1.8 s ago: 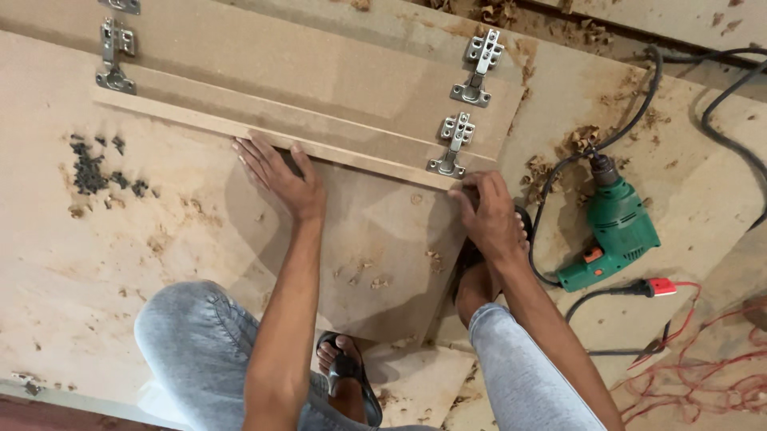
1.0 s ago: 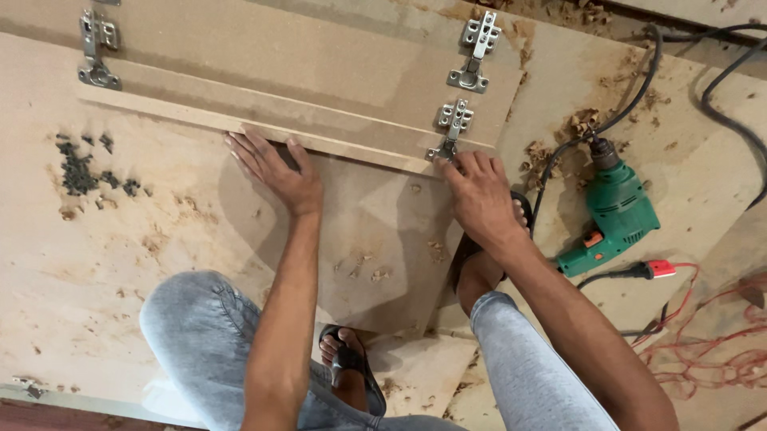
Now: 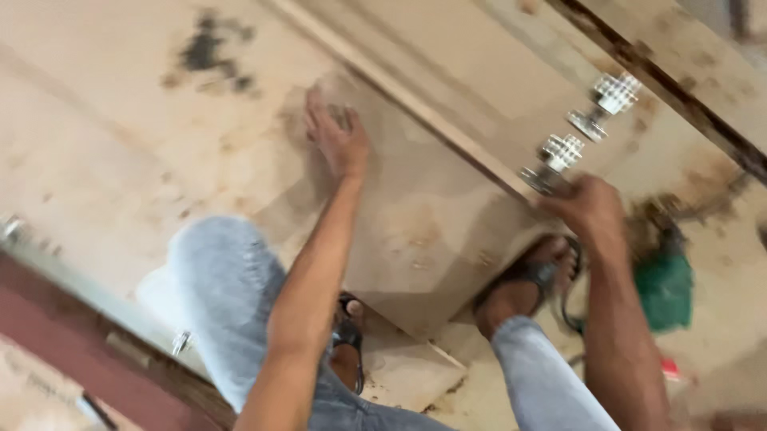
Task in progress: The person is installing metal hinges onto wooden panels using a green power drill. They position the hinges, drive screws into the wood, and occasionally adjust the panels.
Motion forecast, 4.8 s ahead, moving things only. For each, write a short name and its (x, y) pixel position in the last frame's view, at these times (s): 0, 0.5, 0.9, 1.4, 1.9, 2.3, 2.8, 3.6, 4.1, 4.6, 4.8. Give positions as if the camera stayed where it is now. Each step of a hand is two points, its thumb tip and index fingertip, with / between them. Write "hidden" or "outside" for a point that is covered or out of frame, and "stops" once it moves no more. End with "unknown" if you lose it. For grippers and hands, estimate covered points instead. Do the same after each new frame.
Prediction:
green power drill: (663, 291) (663, 291) (663, 291) (663, 291) (663, 291) (663, 291) (687, 298) (636, 275) (641, 278) (643, 277) (650, 280)
small black screw: hidden hidden hidden hidden (543, 187) (545, 184) (540, 180) (531, 172) (534, 175) (540, 180) (546, 179)
left hand: (346, 109)/(310, 87) (262, 106)/(251, 105) (247, 98)/(242, 98) (304, 106)/(307, 107) (538, 182)/(541, 175) (538, 183)/(541, 177) (533, 175)/(538, 175) (527, 165)/(530, 175) (533, 166)/(534, 172) (537, 168)/(538, 174) (542, 163)/(539, 172)
right hand: (535, 203)/(562, 197) (537, 206)/(561, 198) (531, 206)/(557, 199) (529, 207)/(557, 197) (533, 200)/(556, 195) (639, 291)/(674, 310) (662, 323)/(659, 314) (621, 314)/(653, 298) (629, 315)/(658, 300) (629, 314)/(658, 300) (636, 317)/(662, 305)

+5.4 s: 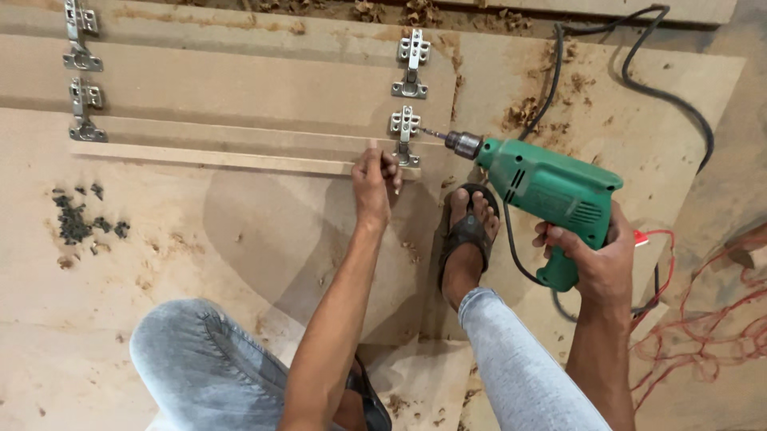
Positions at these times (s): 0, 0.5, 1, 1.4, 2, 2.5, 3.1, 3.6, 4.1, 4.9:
green power drill: (554, 189) (553, 188) (545, 185) (529, 182) (464, 216) (444, 192) (446, 191) (444, 188) (431, 198) (428, 187)
small black screw: (424, 131) (426, 127) (422, 127) (414, 152) hidden hidden hidden hidden hidden hidden
left hand: (372, 145)/(388, 165) (407, 191)/(403, 168) (399, 183)/(402, 162) (395, 182)/(402, 156) (397, 183)/(410, 154) (395, 180)/(409, 158) (399, 180)/(408, 164) (395, 181)/(406, 165) (398, 182)/(403, 170) (403, 182)/(407, 165)
right hand: (553, 228)/(569, 201) (552, 226)/(571, 201) (548, 224)/(568, 200) (547, 226)/(578, 192) (489, 247)/(508, 186) (471, 223)/(495, 174) (471, 224)/(495, 178) (469, 222)/(490, 176) (455, 232)/(449, 149) (481, 237)/(467, 153)

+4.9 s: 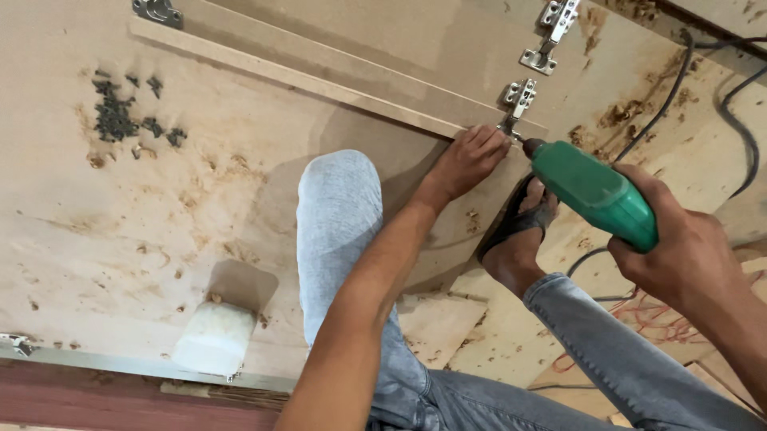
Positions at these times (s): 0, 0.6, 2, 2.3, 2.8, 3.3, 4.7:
green power drill: (590, 192) (581, 190) (658, 204) (654, 239) (659, 272) (649, 285) (550, 233)
small black screw: hidden hidden hidden hidden (141, 167) (499, 150) (491, 140)
left hand: (496, 155)/(507, 140) (497, 157)/(506, 144) (173, 133)/(154, 130) (172, 132)/(158, 131) (151, 157)/(145, 163) (466, 139)/(480, 145) (486, 140)/(497, 144)
right hand: (613, 246)/(626, 165) (611, 242)/(610, 165) (641, 266)/(648, 255) (629, 295)/(658, 264) (645, 324)/(730, 280) (632, 343)/(662, 303) (550, 281)/(596, 235)

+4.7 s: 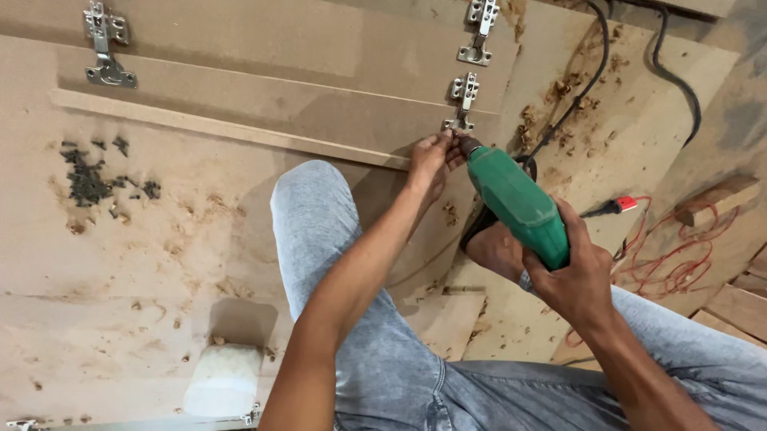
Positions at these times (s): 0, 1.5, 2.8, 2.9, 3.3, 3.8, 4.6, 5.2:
green power drill: (518, 204) (534, 167) outside outside (573, 229) hidden hidden hidden
thin wooden strip: (249, 133) (249, 133) (264, 141) (268, 138) (313, 161) (364, 235) (327, 250) (327, 250)
white plastic screw container: (223, 381) (223, 381) (223, 381) (223, 381) (223, 381) (223, 381) (197, 369) (193, 279)
left hand: (448, 132)/(459, 135) (566, 145)/(549, 135) (375, 140)/(369, 159) (368, 135)/(367, 159) (398, 167)/(399, 175) (379, 153)/(362, 148) (191, 393)/(205, 395) (172, 303)/(187, 310)
right hand: (527, 248)/(558, 196) (536, 208)/(560, 147) (700, 279)/(753, 220) (681, 266)/(728, 212) (558, 260)/(588, 228) (485, 174)/(487, 152) (185, 224)/(154, 205) (100, 186)/(82, 176)

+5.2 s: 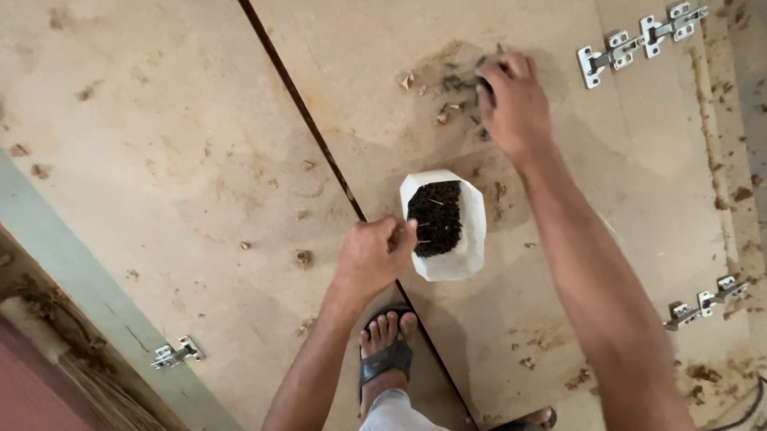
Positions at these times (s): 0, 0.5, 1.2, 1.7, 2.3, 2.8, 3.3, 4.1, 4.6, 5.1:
bunch of black screws: (477, 84) (494, 124) (505, 111) (510, 119) (533, 144) (522, 127) (479, 87) (495, 128) (513, 146) (516, 186)
left hand: (407, 220)/(392, 236) (384, 193)/(381, 165) (377, 193)/(366, 165) stops
right hand: (471, 90)/(472, 72) (516, 120)/(520, 101) (494, 113)/(545, 65) (502, 134)/(518, 99) (542, 149)/(543, 140) (498, 127)/(501, 103) (468, 87)/(469, 76) (491, 141)/(513, 103) (527, 139)/(524, 131) (499, 190)/(491, 170)

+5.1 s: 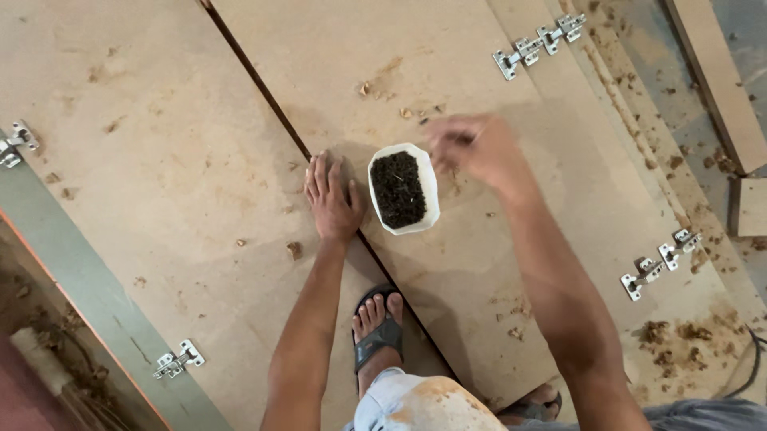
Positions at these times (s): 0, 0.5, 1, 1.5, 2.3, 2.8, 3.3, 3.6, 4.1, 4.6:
bunch of black screws: (453, 141) (455, 128) (431, 113) (443, 131) (480, 114) (451, 131) (459, 134) (464, 135) (425, 162) (446, 113)
right hand: (441, 147)/(432, 133) (455, 138)/(458, 111) (426, 118)/(435, 102) (447, 150)/(440, 140) (458, 118)/(451, 110) (451, 137)/(449, 122) (436, 146)/(427, 151) (451, 136)/(451, 132) (422, 165)/(415, 152) (452, 121)/(455, 101)

